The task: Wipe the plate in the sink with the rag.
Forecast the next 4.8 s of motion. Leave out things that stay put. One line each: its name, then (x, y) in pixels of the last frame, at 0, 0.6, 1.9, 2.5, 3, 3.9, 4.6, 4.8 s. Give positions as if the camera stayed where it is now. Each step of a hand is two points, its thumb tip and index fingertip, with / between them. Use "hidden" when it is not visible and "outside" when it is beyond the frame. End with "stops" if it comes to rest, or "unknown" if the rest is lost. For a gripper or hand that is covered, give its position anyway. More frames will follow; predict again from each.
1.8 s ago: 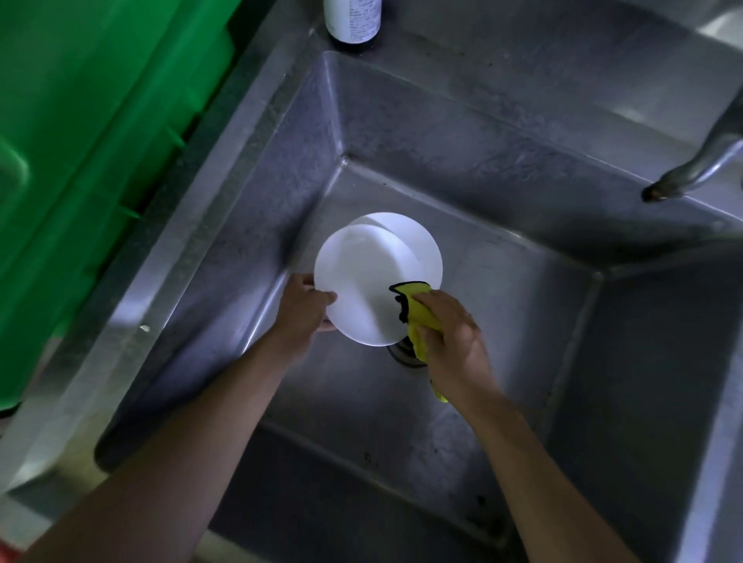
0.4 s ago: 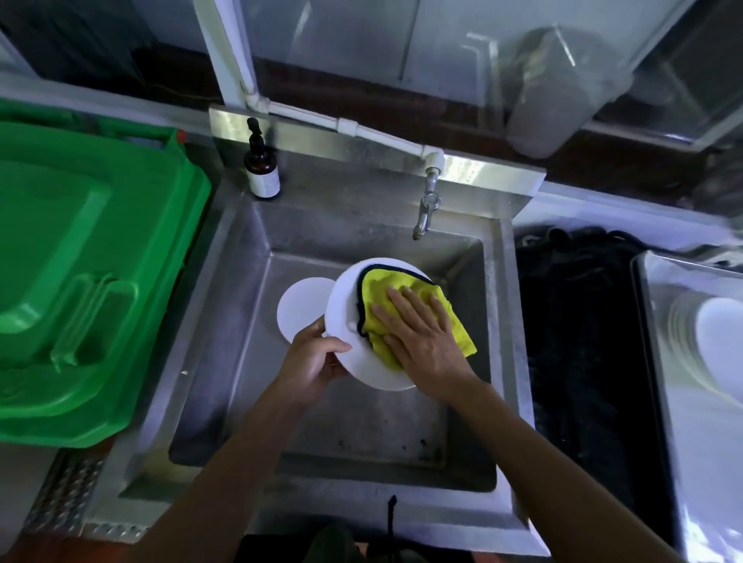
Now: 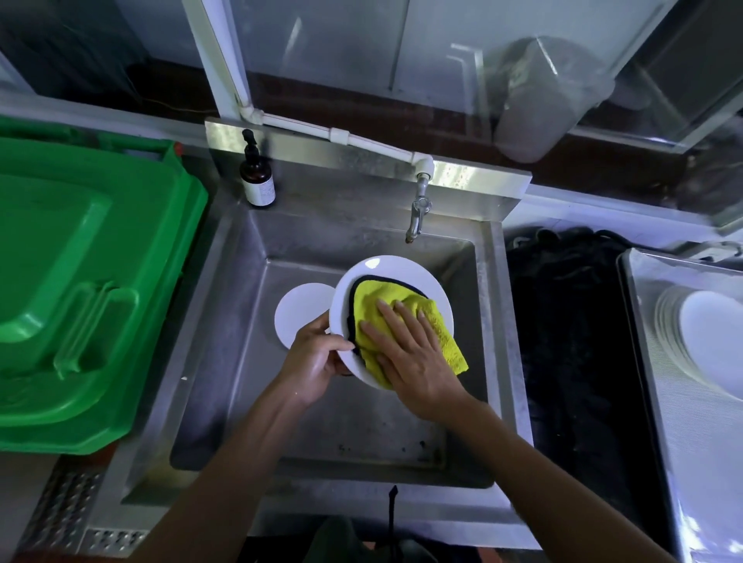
white round plate: (391, 322) (396, 339) (368, 316) (377, 345) (380, 355) (373, 366) (349, 322) (349, 316)
yellow rag with black trim: (403, 327) (392, 297) (398, 345) (416, 314) (383, 325) (386, 315) (381, 333) (365, 341)
left hand: (353, 349)/(363, 317) (355, 361)/(365, 326) (336, 353)/(337, 319) (340, 377)/(349, 342) (339, 376)/(350, 343) (331, 380)/(341, 344) (322, 360)/(321, 325) (323, 353)/(324, 322)
right hand: (380, 352)/(366, 321) (366, 306)/(359, 271) (371, 367)/(375, 328) (397, 323)/(399, 288) (351, 337)/(345, 300) (354, 322)/(346, 289) (354, 345)/(361, 309) (336, 354)/(341, 318)

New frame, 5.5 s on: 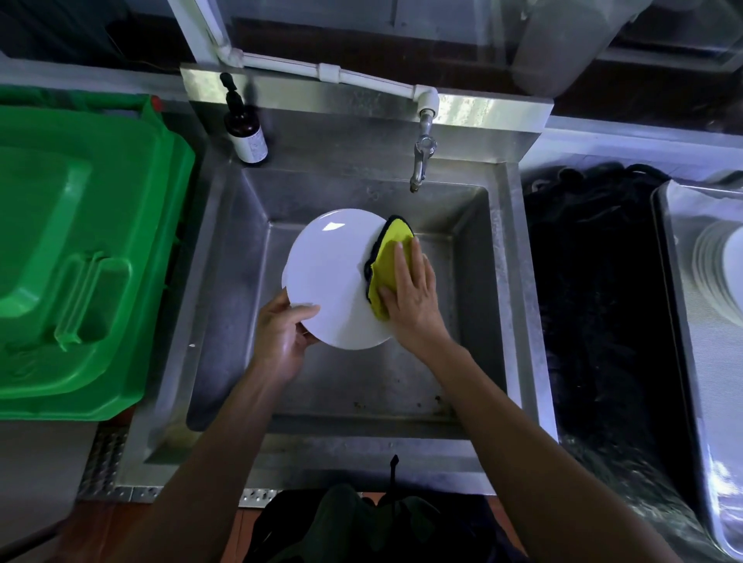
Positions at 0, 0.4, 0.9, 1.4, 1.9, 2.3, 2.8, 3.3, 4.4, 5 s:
white round plate: (346, 279) (350, 288) (357, 314) (369, 287) (373, 288) (359, 283) (359, 275) (359, 277) (373, 297) (380, 321)
yellow rag with black trim: (391, 267) (405, 275) (391, 274) (411, 264) (417, 276) (406, 296) (389, 302) (385, 292) (408, 271) (393, 281)
left hand: (317, 312)/(320, 284) (310, 313)/(320, 285) (326, 313)/(351, 283) (321, 300)/(339, 278) (339, 274)/(352, 289) (340, 281)/(343, 275) (340, 283)/(343, 265) (334, 287)/(338, 272) (344, 317)/(352, 291) (361, 328)/(369, 302)
right hand: (384, 284)/(399, 244) (396, 272)/(406, 230) (384, 278)/(381, 254) (429, 279)/(415, 254) (433, 295)/(421, 271) (411, 316)/(400, 295) (386, 310)/(379, 279) (367, 297)/(359, 270) (411, 264)/(416, 236) (369, 289)/(361, 256)

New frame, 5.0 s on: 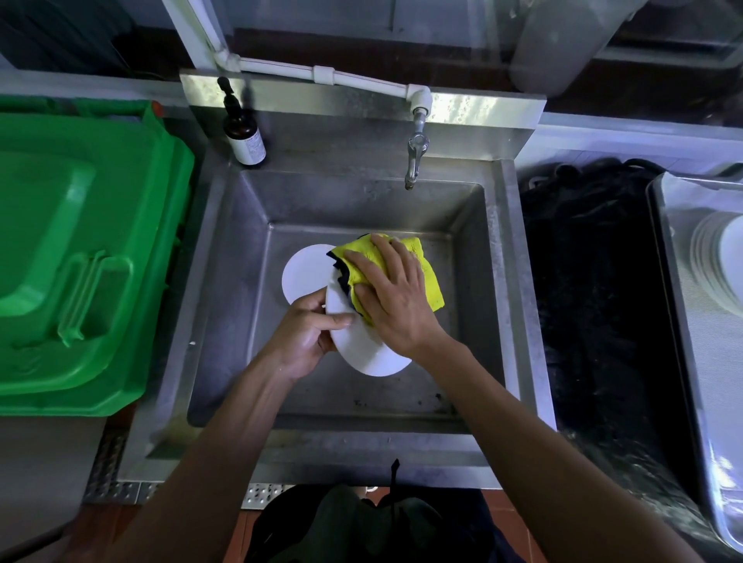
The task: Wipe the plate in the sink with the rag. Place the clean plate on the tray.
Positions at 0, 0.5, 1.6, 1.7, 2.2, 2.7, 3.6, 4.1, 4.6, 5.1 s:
white round plate: (374, 313) (375, 309) (354, 269) (352, 271) (352, 275) (383, 314) (378, 301) (501, 256) (687, 248) outside
yellow rag with black trim: (387, 274) (387, 269) (379, 290) (378, 294) (401, 281) (401, 270) (408, 280) (558, 279) outside outside
left hand: (355, 320)/(363, 295) (351, 313)/(361, 287) (338, 284)/(341, 265) (335, 284)/(340, 267) (330, 287)/(332, 267) (352, 323)/(361, 298) (368, 304)/(380, 291) (474, 265)/(478, 270) (651, 260)/(695, 251) outside
right hand: (362, 282)/(354, 251) (361, 272)/(351, 246) (355, 295)/(356, 266) (351, 304)/(354, 272) (396, 291)/(403, 265) (402, 266)/(399, 241) (424, 302)/(412, 274) (572, 307)/(570, 271) outside outside

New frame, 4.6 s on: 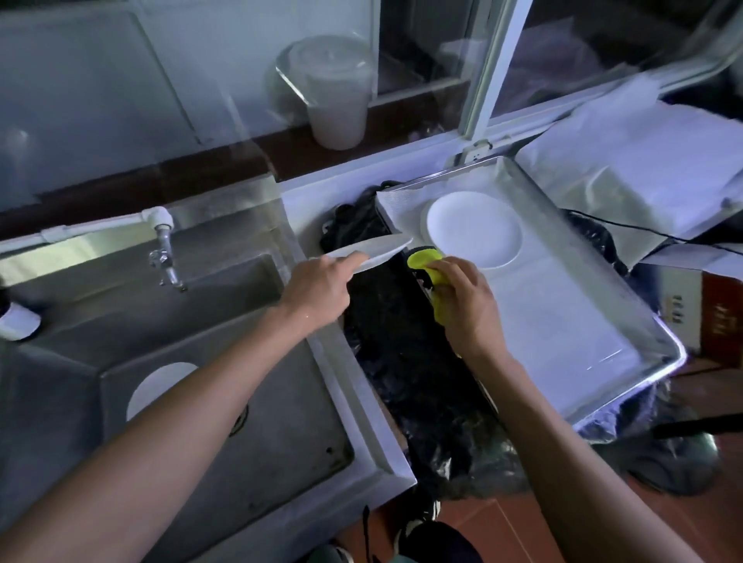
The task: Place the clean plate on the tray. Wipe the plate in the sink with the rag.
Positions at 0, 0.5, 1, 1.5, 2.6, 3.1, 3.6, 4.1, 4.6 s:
white round plate: (365, 254) (469, 212) (487, 218) (479, 230) (479, 230) hidden hidden hidden hidden
yellow rag with black trim: (430, 273) (529, 262) (553, 268) (541, 275) (321, 356) (137, 448) (173, 397) (171, 385) (162, 387)
left hand: (334, 278)/(362, 256) (456, 237)/(485, 219) (468, 250)/(492, 240) (464, 269)/(492, 248) (280, 400)/(276, 392) (120, 503)/(128, 480) (129, 457)/(131, 441) (127, 438)/(125, 430) (130, 434)/(134, 424)
right hand: (445, 296)/(429, 263) (545, 282)/(530, 257) (564, 286)/(552, 264) (553, 291)/(543, 270) (337, 360)/(313, 343) (158, 443)/(111, 447) (188, 397)/(164, 395) (186, 384)/(165, 382) (173, 387)/(161, 383)

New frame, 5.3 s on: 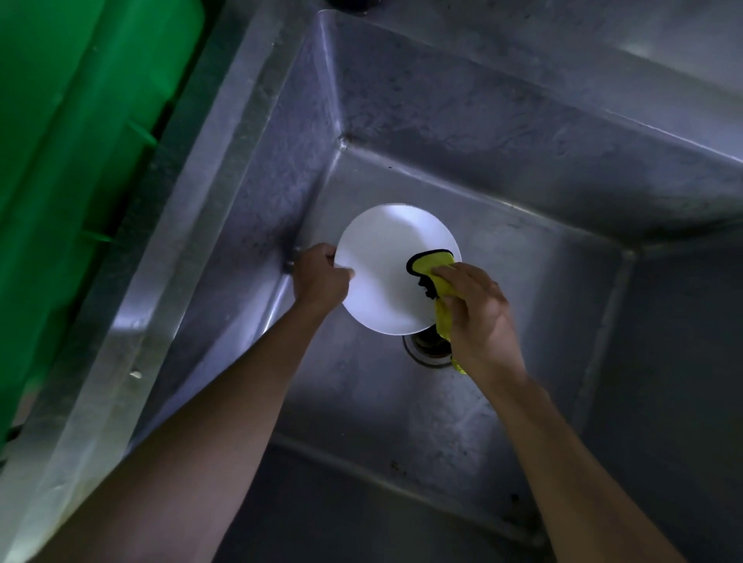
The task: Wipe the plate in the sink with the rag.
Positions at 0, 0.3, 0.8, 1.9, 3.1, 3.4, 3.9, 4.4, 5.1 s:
white round plate: (397, 269) (396, 275) (412, 305) (633, 402) (684, 351) (698, 356) (710, 421) outside outside
yellow rag with black trim: (437, 284) (456, 304) (493, 349) (665, 425) outside outside outside outside outside
left hand: (351, 273)/(341, 259) (350, 288)/(341, 271) (381, 336)/(392, 302) (542, 476)/(562, 410) (615, 478)/(598, 386) (642, 476)/(621, 379) outside/(604, 444) outside/(714, 553) outside
right hand: (453, 301)/(435, 274) (475, 325)/(452, 292) (514, 374)/(480, 332) (623, 506)/(604, 394) outside outside/(707, 415) (732, 518)/outside outside outside/(709, 514)

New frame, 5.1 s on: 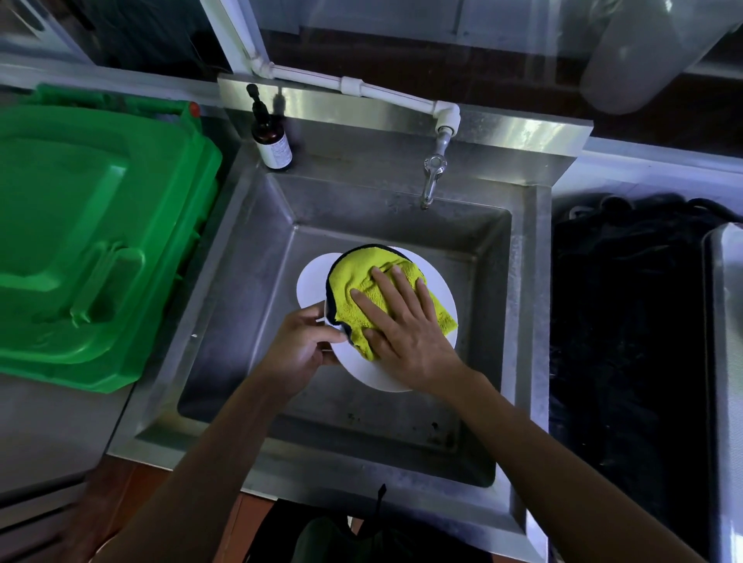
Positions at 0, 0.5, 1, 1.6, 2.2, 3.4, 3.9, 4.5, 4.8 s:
white round plate: (391, 318) (399, 321) (375, 282) (373, 266) (370, 284) (384, 285) (382, 293) (353, 293) (350, 296)
yellow rag with black trim: (383, 300) (382, 275) (415, 267) (389, 298) (422, 279) (423, 267) (416, 284) (397, 317) (383, 299)
left hand: (345, 339)/(357, 315) (351, 334)/(363, 312) (343, 317)/(348, 289) (343, 311)/(344, 288) (331, 312)/(338, 289) (326, 296)/(333, 278) (349, 284)/(360, 289) (338, 298)/(335, 285) (337, 298)/(341, 293)
right hand: (370, 326)/(359, 288) (366, 293)/(354, 255) (396, 283)/(405, 248) (363, 320)/(381, 283) (415, 292)/(440, 250) (443, 284)/(435, 260) (439, 304)/(430, 279) (404, 334)/(397, 293) (380, 309)/(389, 266)

